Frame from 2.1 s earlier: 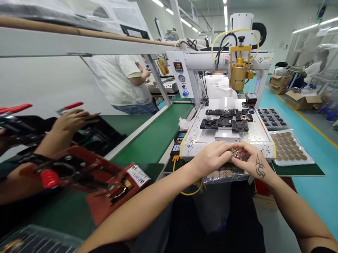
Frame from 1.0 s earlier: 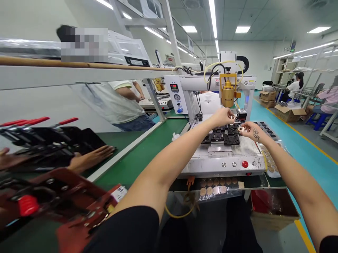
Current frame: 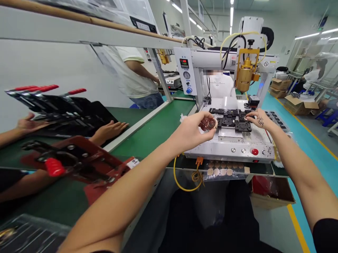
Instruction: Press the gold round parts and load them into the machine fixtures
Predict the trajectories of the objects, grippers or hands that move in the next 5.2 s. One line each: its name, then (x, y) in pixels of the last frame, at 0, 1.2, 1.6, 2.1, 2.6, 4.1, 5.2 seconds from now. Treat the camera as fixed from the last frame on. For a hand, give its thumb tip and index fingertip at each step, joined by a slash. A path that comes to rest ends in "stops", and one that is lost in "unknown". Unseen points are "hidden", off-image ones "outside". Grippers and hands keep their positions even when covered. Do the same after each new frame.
gold ring housing: (248, 117) (242, 111) (242, 111) (242, 111) (242, 111) (242, 111) hidden
gold ring housing: (209, 123) (223, 178) (226, 174) (218, 178) (214, 181) (218, 184) (202, 182)
thin gold disc: hidden hidden (244, 179) (231, 180) (231, 184) (220, 184) (205, 181)
left hand: (213, 130)/(213, 123) (224, 186)/(227, 180) (229, 182)/(229, 175) (222, 182)/(222, 174) (216, 181)/(220, 174) (220, 191)/(224, 179) (211, 185)/(209, 184)
right hand: (246, 114)/(247, 116) (233, 175)/(229, 176) (246, 181)/(245, 181) (232, 179)/(235, 179) (234, 181)/(236, 186) (223, 188)/(224, 184) (213, 193)/(207, 179)

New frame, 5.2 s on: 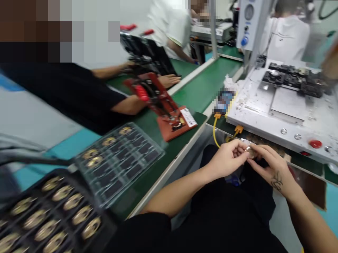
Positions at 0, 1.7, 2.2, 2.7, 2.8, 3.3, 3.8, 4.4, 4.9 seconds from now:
gold ring housing: (248, 149) (181, 118) (173, 122) (174, 124) stops
gold ring housing: (177, 126) (170, 122) (95, 134) (95, 140) (90, 144) (118, 150) (145, 152) (152, 152) (160, 153)
thin gold disc: (248, 149) (167, 120) (157, 124) (146, 129) (146, 129) hidden hidden hidden hidden
red-handled toggle press lever: (142, 93) (142, 93) (142, 93) (62, 23) (75, 57) (141, 91) stops
left hand: (252, 155)/(248, 153) (176, 126)/(176, 122) (114, 138)/(113, 130) (117, 143)/(117, 131) (113, 147)/(112, 134) (141, 157)/(139, 137) (154, 159)/(156, 141) (153, 155)/(160, 147) (158, 153)/(166, 147)
right hand: (249, 161)/(248, 147) (181, 122)/(182, 119) (175, 125)/(177, 121) outside/(71, 22) (71, 36)/(79, 47) (150, 119)/(144, 115) (161, 144)/(165, 144) (168, 145)/(172, 145) (176, 145)/(176, 147)

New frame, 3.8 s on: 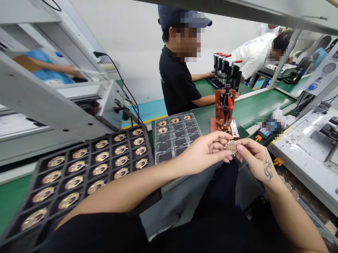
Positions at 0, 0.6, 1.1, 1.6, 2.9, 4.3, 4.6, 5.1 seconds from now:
gold ring housing: (232, 147) (236, 149) (237, 151) (238, 152) (64, 226) hidden hidden hidden
gold ring housing: (163, 130) (163, 130) (163, 130) (163, 130) (163, 130) (267, 156) (294, 167) outside
left hand: (233, 155)/(233, 141) (239, 152)/(234, 147) (242, 152)/(235, 149) (242, 154)/(236, 149) (57, 235)/(56, 236) (272, 162)/(269, 165) (306, 172)/(299, 176) outside
right hand: (237, 146)/(232, 146) (243, 149)/(238, 149) (245, 151)/(240, 152) (245, 153)/(241, 152) (236, 172)/(235, 167) (275, 169)/(274, 152) (301, 178)/(303, 163) outside

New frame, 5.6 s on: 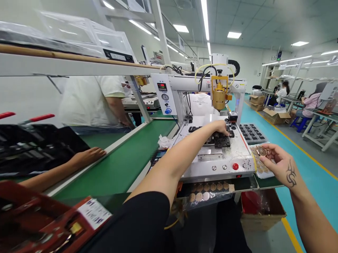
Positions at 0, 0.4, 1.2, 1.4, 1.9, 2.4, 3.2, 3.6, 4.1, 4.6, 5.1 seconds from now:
gold ring housing: (228, 132) (226, 122) (193, 134) (190, 140) (189, 150) (193, 194) (203, 205) (205, 202) (203, 199) (195, 207) (196, 214)
gold ring housing: (261, 151) (238, 134) (226, 133) (226, 132) (226, 133) (220, 129) stops
thin gold disc: hidden hidden hidden hidden hidden hidden hidden (220, 206) (222, 195) (213, 204) (204, 212)
left hand: (229, 137)/(225, 134) (229, 129)/(225, 129) (199, 139)/(198, 135) (196, 145)/(196, 141) (193, 156)/(193, 148) (194, 201)/(196, 190) (201, 213)/(204, 205) (205, 210)/(207, 202) (206, 206)/(205, 195) (191, 206)/(200, 198) (191, 215)/(201, 201)
right hand: (258, 156)/(260, 147) (236, 137)/(238, 133) (225, 135)/(226, 133) (225, 133)/(226, 133) (228, 131)/(228, 132) (247, 167)/(252, 167) (212, 199)/(207, 197) (221, 208)/(219, 209) (221, 193)/(223, 191) (213, 199)/(217, 203) (205, 206)/(211, 214)

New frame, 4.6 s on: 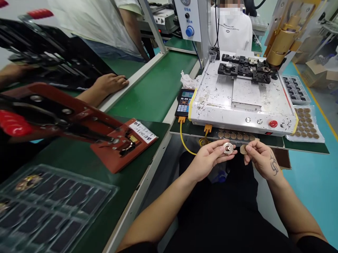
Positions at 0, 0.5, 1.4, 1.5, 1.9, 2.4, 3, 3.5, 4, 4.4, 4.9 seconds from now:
gold ring housing: (228, 148) (228, 154) (230, 154) (230, 154) (229, 151) (231, 147) (229, 151) (226, 151) (204, 150) (173, 146) (141, 139)
thin gold disc: (243, 150) (236, 154) (231, 155) (231, 155) (229, 150) (231, 147) (229, 151) (226, 151) (198, 156) (150, 161) (116, 150)
red-handled toggle press lever: (14, 124) (14, 124) (14, 124) (14, 124) (14, 124) (14, 124) (14, 124) (14, 124) (14, 124) outside outside
left hand: (227, 147)/(231, 142) (227, 154)/(232, 144) (232, 155)/(236, 146) (232, 156)/(236, 146) (232, 157)/(235, 146) (228, 151)/(226, 140) (230, 156)/(229, 149) (226, 153)/(226, 151) (132, 135)/(142, 134) outside (23, 140)/(38, 142)
right hand: (245, 146)/(246, 150) (239, 150)/(242, 157) (235, 152)/(238, 157) (235, 152)/(238, 157) (234, 153)/(238, 157) (231, 151)/(233, 154) (230, 152)/(231, 151) (226, 157)/(227, 144) (210, 151)/(205, 141) (183, 147)/(178, 135) (153, 141)/(148, 133)

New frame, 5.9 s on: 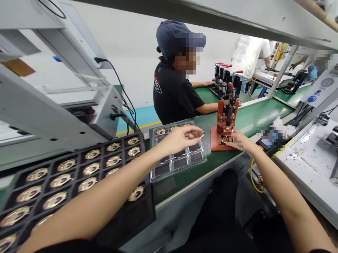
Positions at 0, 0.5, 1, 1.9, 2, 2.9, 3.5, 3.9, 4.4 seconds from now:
gold ring housing: (198, 134) (206, 137) (222, 152) (239, 166) (239, 169) (64, 210) outside outside outside
thin gold disc: (198, 134) (206, 137) (222, 151) (236, 164) (236, 166) hidden hidden hidden hidden
red-handled toggle press lever: (231, 87) (238, 83) (236, 117) stops
left hand: (202, 140)/(202, 134) (208, 144)/(209, 136) (220, 157)/(225, 147) (235, 170)/(241, 160) (236, 171)/(241, 163) (68, 205)/(77, 201) (44, 241)/(35, 247) (182, 130)/(181, 129) (191, 125)/(187, 123)
right hand: (227, 141)/(228, 139) (252, 68)/(230, 74) (245, 136)/(238, 129) (244, 163)/(236, 161) (242, 165)/(237, 162) (237, 182)/(235, 173) (243, 189)/(241, 180) (248, 191)/(245, 183) (264, 193)/(259, 188)

